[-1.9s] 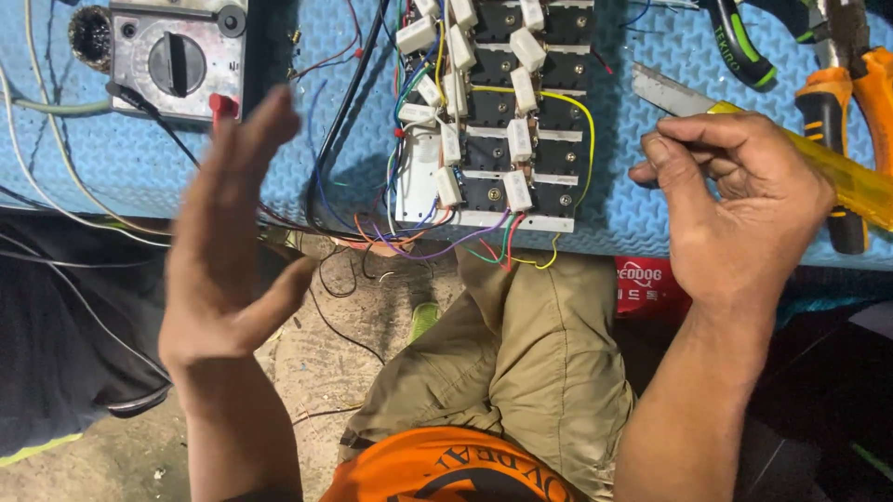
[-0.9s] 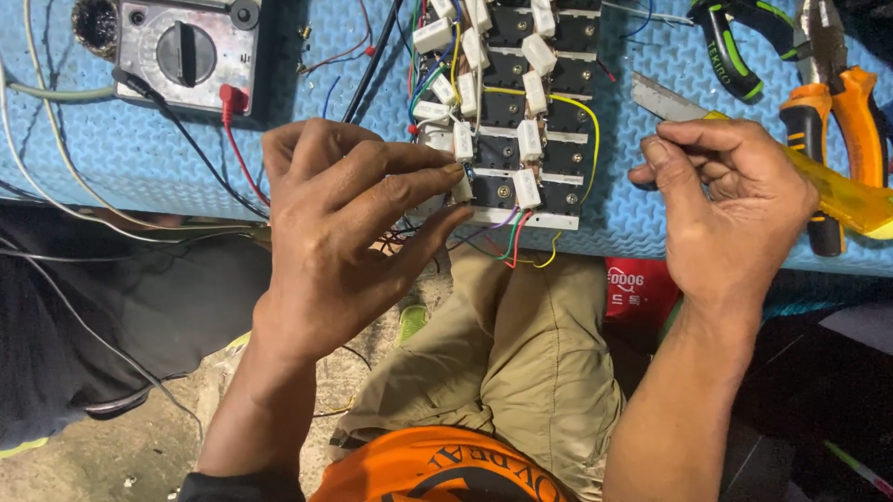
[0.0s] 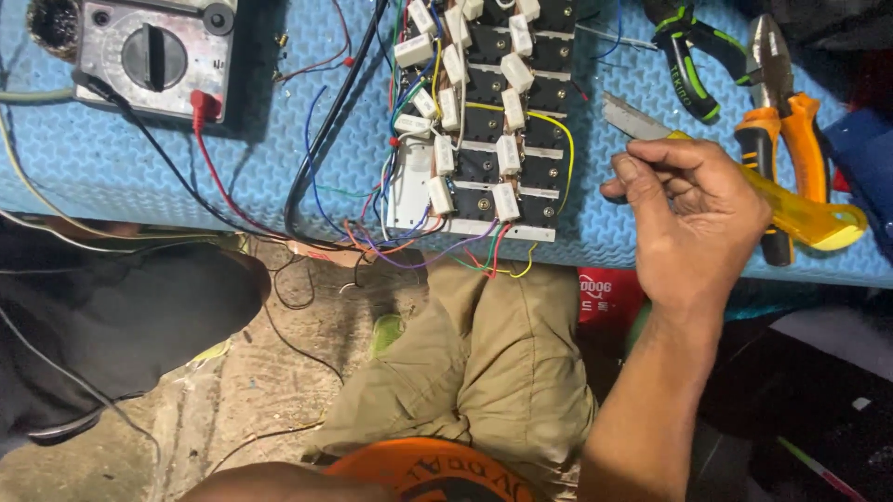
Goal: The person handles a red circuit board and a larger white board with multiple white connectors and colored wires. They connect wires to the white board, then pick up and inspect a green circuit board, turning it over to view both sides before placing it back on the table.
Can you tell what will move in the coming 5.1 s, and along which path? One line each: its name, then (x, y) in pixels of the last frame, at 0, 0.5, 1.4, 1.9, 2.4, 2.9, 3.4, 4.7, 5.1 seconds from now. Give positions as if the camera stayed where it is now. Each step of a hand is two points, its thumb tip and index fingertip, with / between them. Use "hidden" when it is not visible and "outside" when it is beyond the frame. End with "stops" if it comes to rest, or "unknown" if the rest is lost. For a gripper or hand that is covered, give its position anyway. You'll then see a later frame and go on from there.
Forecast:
right hand: (624, 166)/(639, 154) (624, 166)/(637, 152) (626, 180)/(637, 167) (614, 188)/(625, 168) (607, 188)/(619, 166) (612, 189)/(622, 170) (613, 190)/(621, 169) (630, 185)/(651, 164) (632, 179)/(653, 163)

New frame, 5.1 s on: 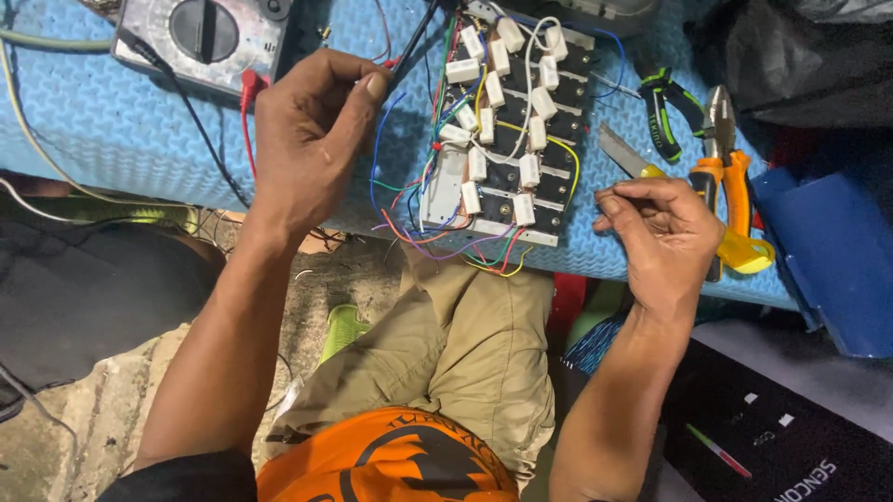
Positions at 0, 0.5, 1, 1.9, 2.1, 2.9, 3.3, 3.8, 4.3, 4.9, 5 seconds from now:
blue wire: (373, 167) (373, 167) (373, 167) (373, 167) (373, 167) (373, 167) (373, 167) (373, 167) (373, 167) (431, 193) (448, 194)
left hand: (376, 88)/(383, 88) (379, 90)/(386, 89) (380, 94)/(386, 88) (381, 97)/(388, 86) (380, 95)/(388, 86) (382, 93)/(389, 89) (384, 95)/(387, 90) (381, 95)/(388, 91) (384, 94)/(391, 91) (468, 263)/(443, 206) (473, 258)/(457, 219)
right hand: (607, 203)/(625, 192) (607, 202)/(625, 191) (606, 204)/(625, 191) (606, 205)/(625, 195) (608, 205)/(627, 194) (613, 203)/(630, 190) (616, 199)/(636, 186) (616, 202)/(634, 192) (600, 210)/(620, 204) (589, 227)/(585, 212) (588, 226)/(585, 212)

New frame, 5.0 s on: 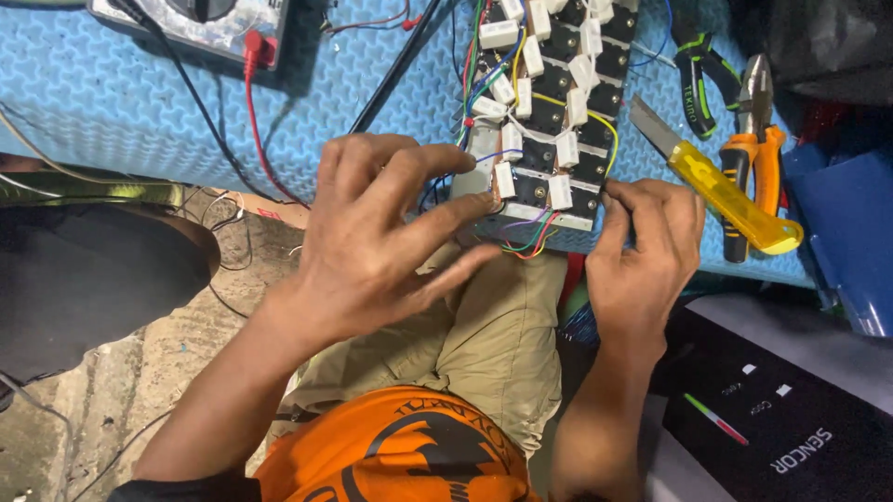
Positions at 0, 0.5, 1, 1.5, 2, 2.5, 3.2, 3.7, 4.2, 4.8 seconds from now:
blue wire: (467, 165) (467, 166) (468, 170) (455, 162) (452, 168) (449, 139) (444, 125) stops
left hand: (498, 237)/(484, 194) (480, 214)/(470, 202) (475, 219)/(467, 202) (467, 216)/(449, 192) (461, 216)/(444, 198) stops
right hand: (611, 203)/(610, 188) (611, 202)/(612, 190) (551, 245)/(560, 240) (517, 236)/(516, 217) (511, 237)/(510, 219) stops

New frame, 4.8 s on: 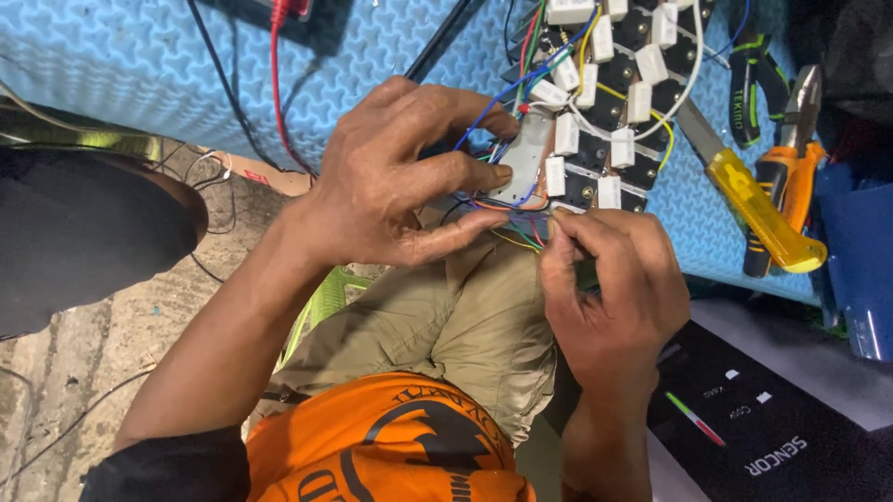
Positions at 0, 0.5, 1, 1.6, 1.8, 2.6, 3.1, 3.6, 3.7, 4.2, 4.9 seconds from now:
blue wire: (500, 98) (503, 99) (503, 99) (491, 94) (496, 78) (517, 69) (505, 69) (512, 99) (511, 97) (517, 108) (517, 109)
tiny component with thin metal lead: hidden hidden hidden hidden hidden (676, 173) hidden hidden hidden hidden (558, 210)
left hand: (507, 210)/(492, 184) (510, 209)/(489, 185) (510, 210)/(491, 183) (505, 212)/(493, 180) (507, 211)/(500, 177) (533, 234)/(534, 171) (528, 198)/(518, 181) (530, 202)/(521, 185) (530, 202)/(524, 183) (534, 208)/(511, 193) (531, 208)/(511, 194)
right hand: (555, 230)/(564, 217) (558, 229)/(566, 218) (559, 231)/(567, 217) (661, 241)/(676, 236) (706, 213)/(720, 207) (676, 183)/(693, 160) (674, 185)/(685, 179) (661, 238)/(682, 218) (610, 253)/(633, 230) (569, 235)/(581, 214) (564, 240)/(574, 214)

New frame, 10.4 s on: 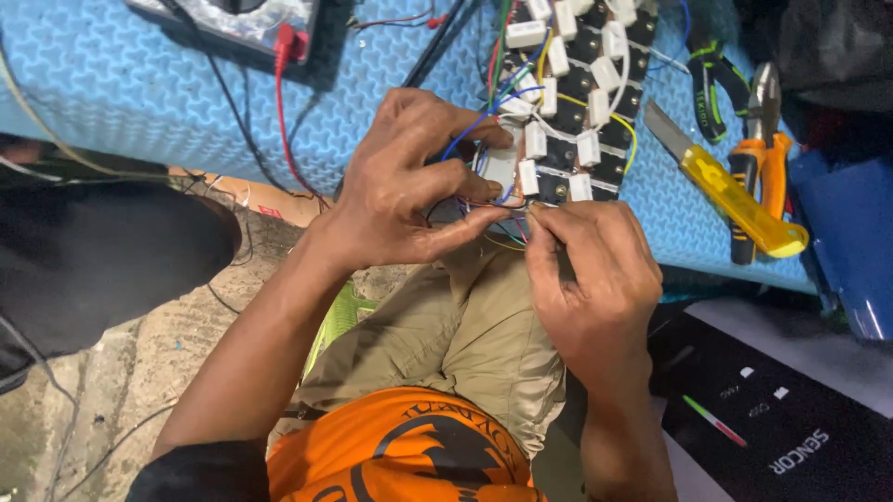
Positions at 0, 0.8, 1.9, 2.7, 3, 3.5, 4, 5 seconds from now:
tiny component with thin metal lead: (525, 208) (524, 208) (536, 210) (544, 213) (536, 210) (530, 209) stops
right hand: (537, 228)/(538, 210) (537, 229)/(537, 212) (545, 232)/(545, 208) (553, 233)/(557, 210) (544, 233)/(547, 212) stops

